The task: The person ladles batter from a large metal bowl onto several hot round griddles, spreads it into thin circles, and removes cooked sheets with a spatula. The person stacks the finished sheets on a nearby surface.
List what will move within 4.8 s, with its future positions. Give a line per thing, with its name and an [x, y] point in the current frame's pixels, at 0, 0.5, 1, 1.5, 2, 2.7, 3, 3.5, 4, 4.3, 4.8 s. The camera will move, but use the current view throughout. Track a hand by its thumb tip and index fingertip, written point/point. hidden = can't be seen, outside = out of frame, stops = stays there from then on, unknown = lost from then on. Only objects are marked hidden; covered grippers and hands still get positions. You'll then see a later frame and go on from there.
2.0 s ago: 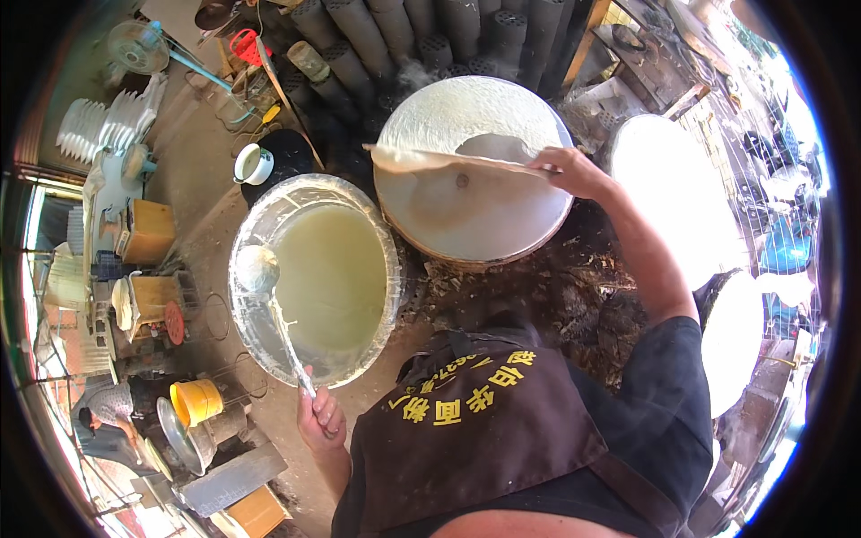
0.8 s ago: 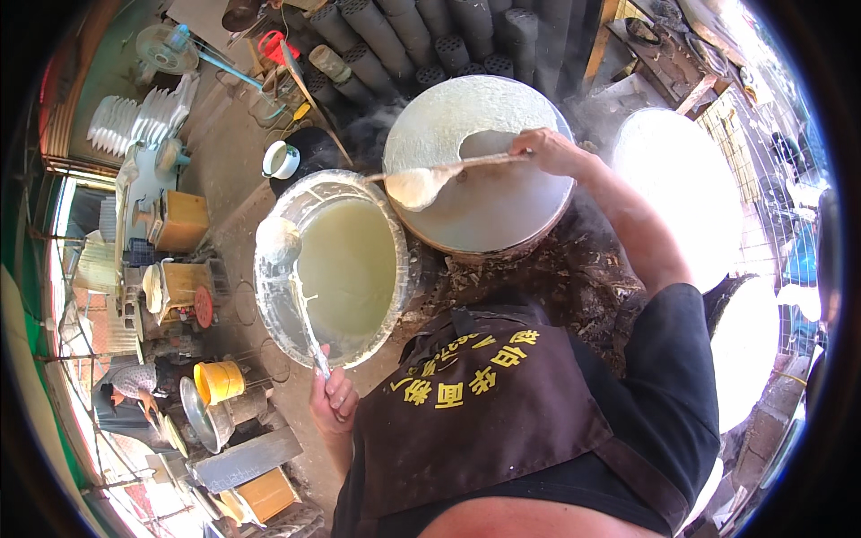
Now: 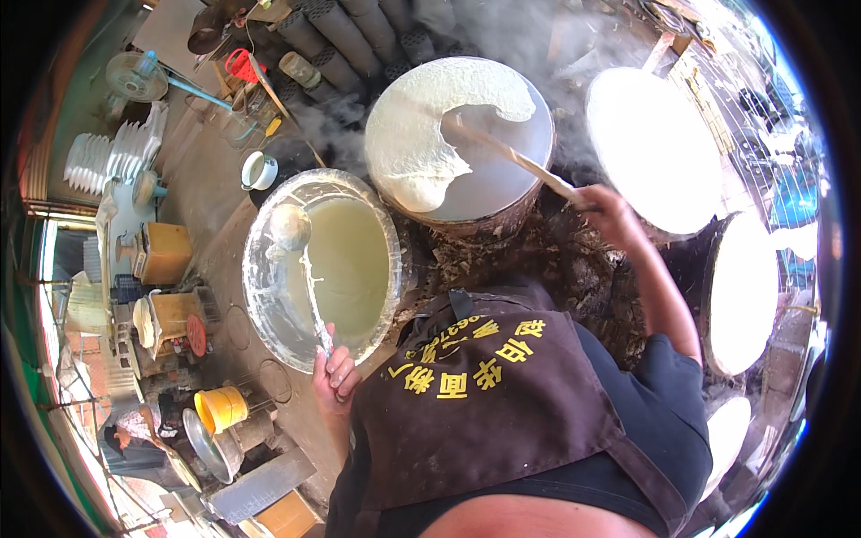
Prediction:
long-handled metal ladle: [309, 282] [268, 274] [291, 261] [300, 263] [302, 266] [311, 243] [329, 219] [337, 212] [337, 229] [345, 231] [397, 186]
long wooden batter spreader: [509, 155] [432, 211] [484, 201] [499, 167] [488, 144] [538, 122] [497, 95] [530, 100] [499, 98] [478, 128] [541, 157]
left hand: [317, 348]/[328, 326] [271, 347]/[286, 323] [280, 328]/[301, 306] [290, 335]/[311, 313] [294, 346]/[314, 321] [297, 334]/[316, 307] [308, 322]/[334, 291] [310, 322]/[336, 293] [316, 339]/[340, 308] [321, 342]/[344, 310] [386, 237]/[393, 233]
right hand: [583, 213]/[574, 193] [459, 270]/[458, 248] [499, 261]/[499, 241] [532, 228]/[531, 209] [547, 203]/[537, 180] [549, 206]/[552, 177] [532, 154]/[523, 127] [543, 172]/[536, 142] [537, 154]/[517, 131] [533, 188]/[521, 151] [557, 212]/[556, 180]

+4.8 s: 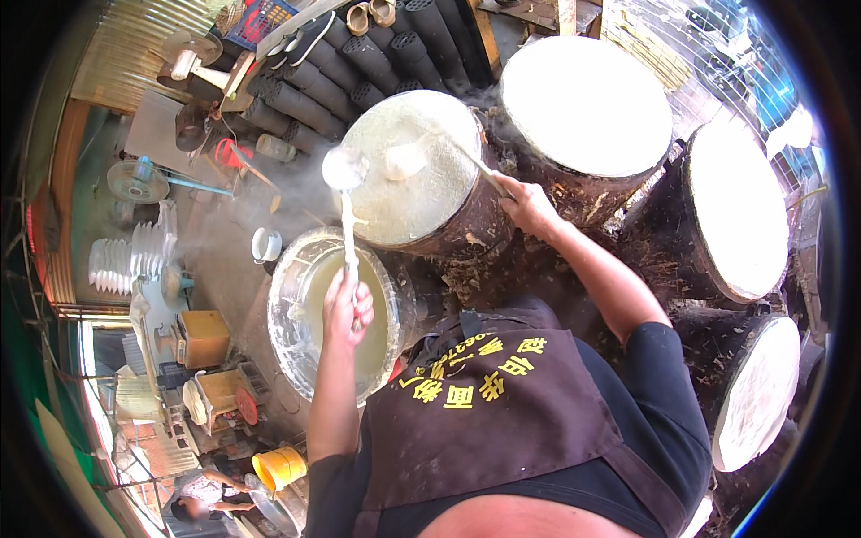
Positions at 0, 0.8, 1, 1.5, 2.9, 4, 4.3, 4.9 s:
long-handled metal ladle: [348, 226] [282, 290] [298, 315] [323, 337] [324, 380] [378, 343] [383, 331] [398, 326]
long wooden batter spreader: [471, 159] [408, 203] [407, 219] [415, 209] [383, 288] [378, 338] [375, 318] [376, 299]
left hand: [350, 269]/[358, 265] [298, 345]/[301, 324] [310, 350]/[312, 338] [333, 371]/[335, 369] [332, 408]/[338, 405] [355, 427]/[363, 427] [367, 410]/[369, 407] [380, 366]/[372, 360]
right hand: [503, 201]/[493, 173] [469, 264]/[453, 238] [458, 277]/[443, 250] [471, 277]/[457, 249] [425, 368]/[423, 359] [402, 375]/[406, 376] [408, 369]/[410, 365] [409, 383]/[419, 374]

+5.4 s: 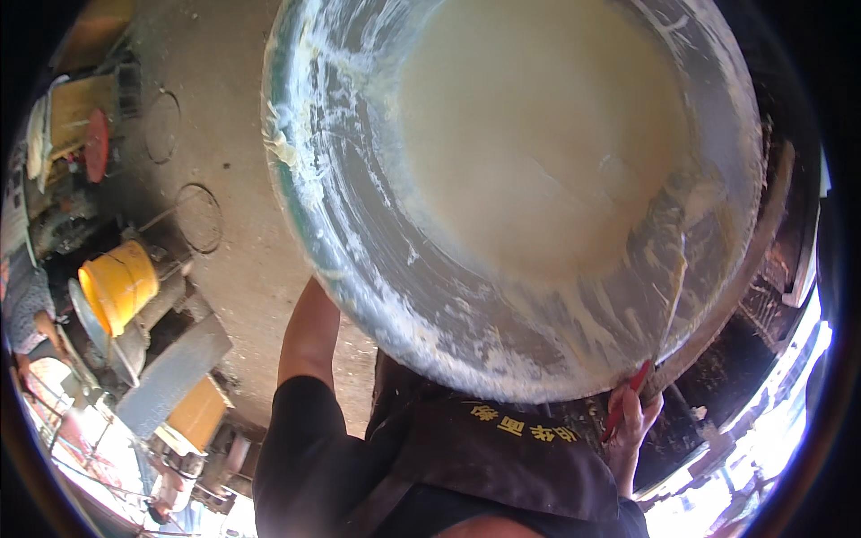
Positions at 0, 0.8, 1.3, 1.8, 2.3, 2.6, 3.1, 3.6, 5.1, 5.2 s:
long-handled metal ladle: [677, 282] [682, 269] [683, 268] [679, 262] [675, 255] [671, 266] [677, 260] [678, 267] [694, 256] [694, 257]
long wooden batter spreader: [747, 269] [707, 270] [701, 293] [709, 282] [719, 266] [715, 282] [711, 253] [717, 257] [699, 272] [697, 272]
yellow plastic scraper: [451, 209] [670, 452] [676, 349] [718, 259] [745, 187] [751, 195] [503, 0] outside [729, 302] [750, 309]
left hand: [347, 206]/[339, 197] [496, 303]/[505, 295] [549, 300]/[564, 294] [626, 236]/[655, 216] [658, 178]/[680, 151] [667, 197]/[684, 163] outside outside [562, 234]/[568, 222] [580, 231]/[584, 218]
right hand: [629, 391]/[631, 377] [639, 365]/[641, 361] [636, 359]/[640, 354] [628, 363]/[634, 355] [619, 363]/[628, 351] [613, 365]/[621, 358] [627, 359]/[633, 354] [632, 360]/[640, 354] [642, 346]/[648, 348] [641, 346]/[647, 347]

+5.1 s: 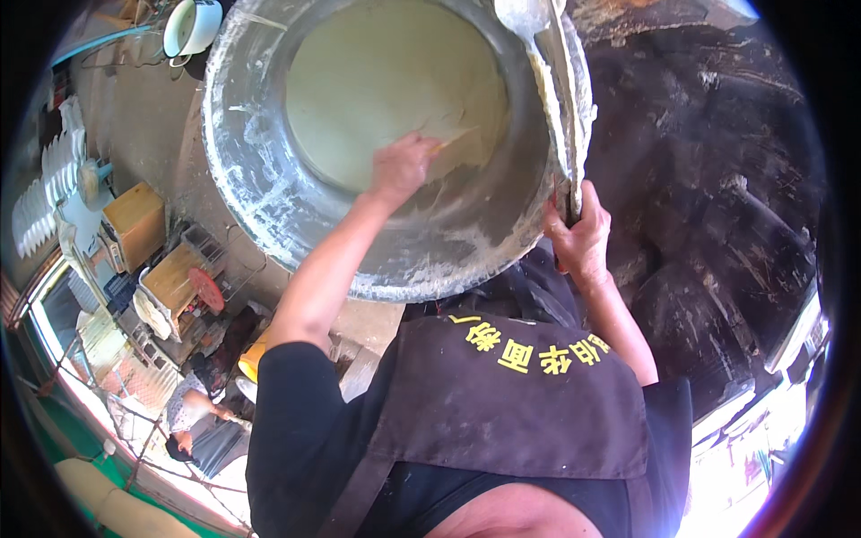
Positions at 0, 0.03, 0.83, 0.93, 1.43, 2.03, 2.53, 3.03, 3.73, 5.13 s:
long-handled metal ladle: [545, 87] [547, 88] [532, 76] [533, 72] [384, 151] [513, 158] [514, 155] [509, 147] [514, 148] [538, 124]
long wooden batter spreader: [568, 94] [567, 95] [532, 32] [535, 26] [397, 122] [521, 102] [537, 106] [521, 102] [533, 105] [553, 88]
yellow plastic scraper: [451, 143] [450, 134] [369, 292] [373, 263] hidden hidden hidden hidden hidden hidden
left hand: [433, 166]/[437, 153] [431, 159]/[435, 146] [360, 297]/[354, 291] [364, 270]/[359, 267] [450, 286]/[455, 261] [369, 47]/[365, 40] [384, 19]/[388, 9] [321, 3]/outside [359, 21]/[363, 10] [395, 235]/[381, 223]
right hand: [548, 203]/[564, 200] [549, 204]/[565, 200] [555, 170]/[564, 164] [559, 168]/[567, 163] [443, 237]/[454, 227] [536, 251]/[544, 243] [530, 260]/[539, 250] [529, 255]/[538, 244] [526, 259]/[540, 249] [577, 220]/[582, 208]

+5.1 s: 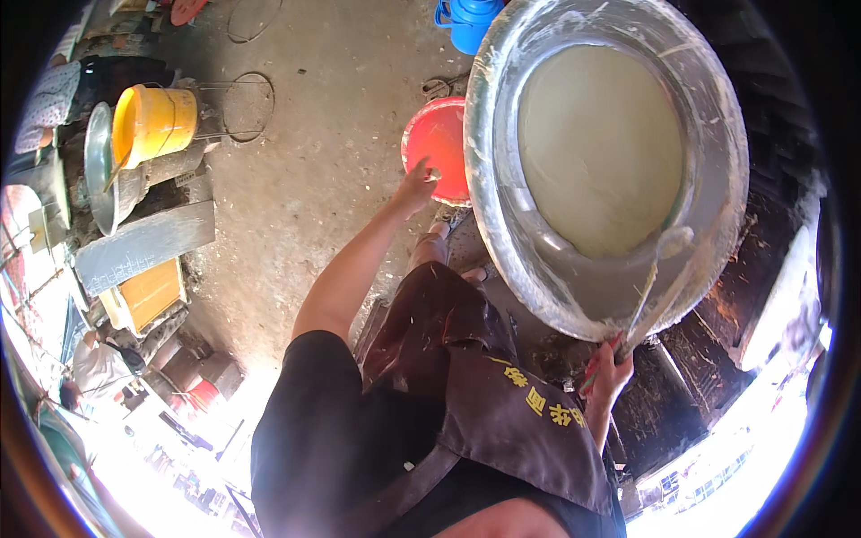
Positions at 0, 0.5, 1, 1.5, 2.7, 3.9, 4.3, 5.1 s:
long-handled metal ladle: [650, 285] [661, 299] [649, 289] [653, 263] [601, 182] [602, 307] [713, 415] [688, 371]
long wooden batter spreader: [679, 289] [694, 298] [694, 290] [660, 280] [653, 350] [608, 355] [678, 412] [685, 376]
left hand: [430, 181]/[429, 158] [437, 174]/[436, 162] [447, 167]/[445, 152] [424, 161]/[426, 126] [554, 207]/[558, 190] [562, 311]/[562, 321] [602, 473]/[622, 446] [620, 393]/[642, 376]
right hand: [605, 344]/[611, 340] [605, 360]/[617, 353] [594, 350]/[601, 348] [587, 342]/[587, 328] [584, 404]/[595, 393] [549, 418]/[567, 404] [578, 469]/[598, 452] [611, 424]/[633, 412]

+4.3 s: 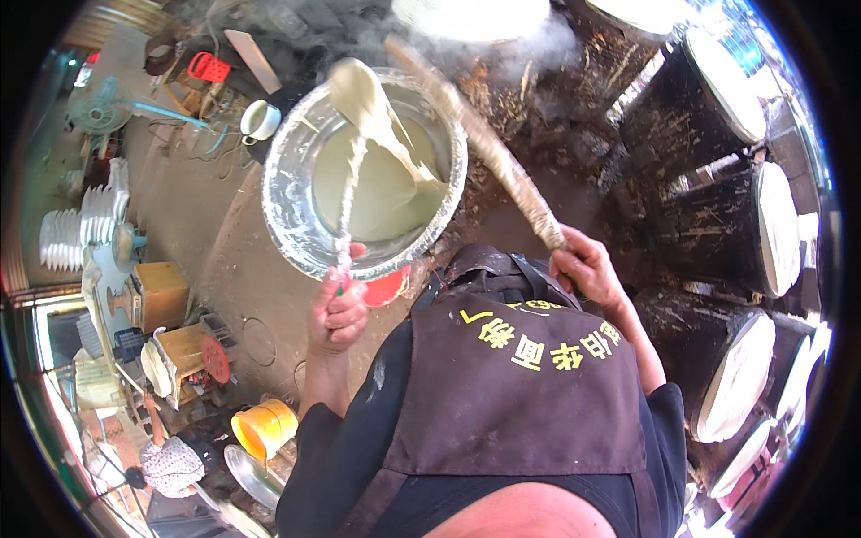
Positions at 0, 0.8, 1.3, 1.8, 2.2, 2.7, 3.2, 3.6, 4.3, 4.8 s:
long-handled metal ladle: [354, 168] [359, 187] [398, 159] [571, 168] [666, 152] [707, 150] [719, 153] [723, 177] [755, 228] [749, 227]
long wooden batter spreader: [484, 141] [434, 150] [481, 151] [464, 144] [615, 153] [678, 147] [686, 119] [693, 120] [736, 188] [730, 186]
large thin round pancake sheet: [778, 229] [778, 229] [778, 229] [778, 229] [785, 236] [802, 239] [798, 296] [742, 435] [678, 484] [678, 484]
left hand: [329, 270]/[358, 247] [348, 244]/[354, 226] [360, 214]/[373, 196] [508, 169]/[519, 188] [623, 150]/[634, 156] [684, 137]/[687, 150] [693, 121]/[699, 137] [700, 129]/[702, 144] [742, 180]/[739, 197] [737, 188]/[737, 205]
right hand: [555, 256]/[545, 229] [496, 217]/[489, 193] [515, 234]/[515, 206] [529, 227]/[531, 202] [755, 257]/[763, 244] [803, 253]/[805, 238] [809, 323]/[818, 316] [706, 523]/[705, 527] [538, 501]/[524, 513] [743, 327]/[752, 331]

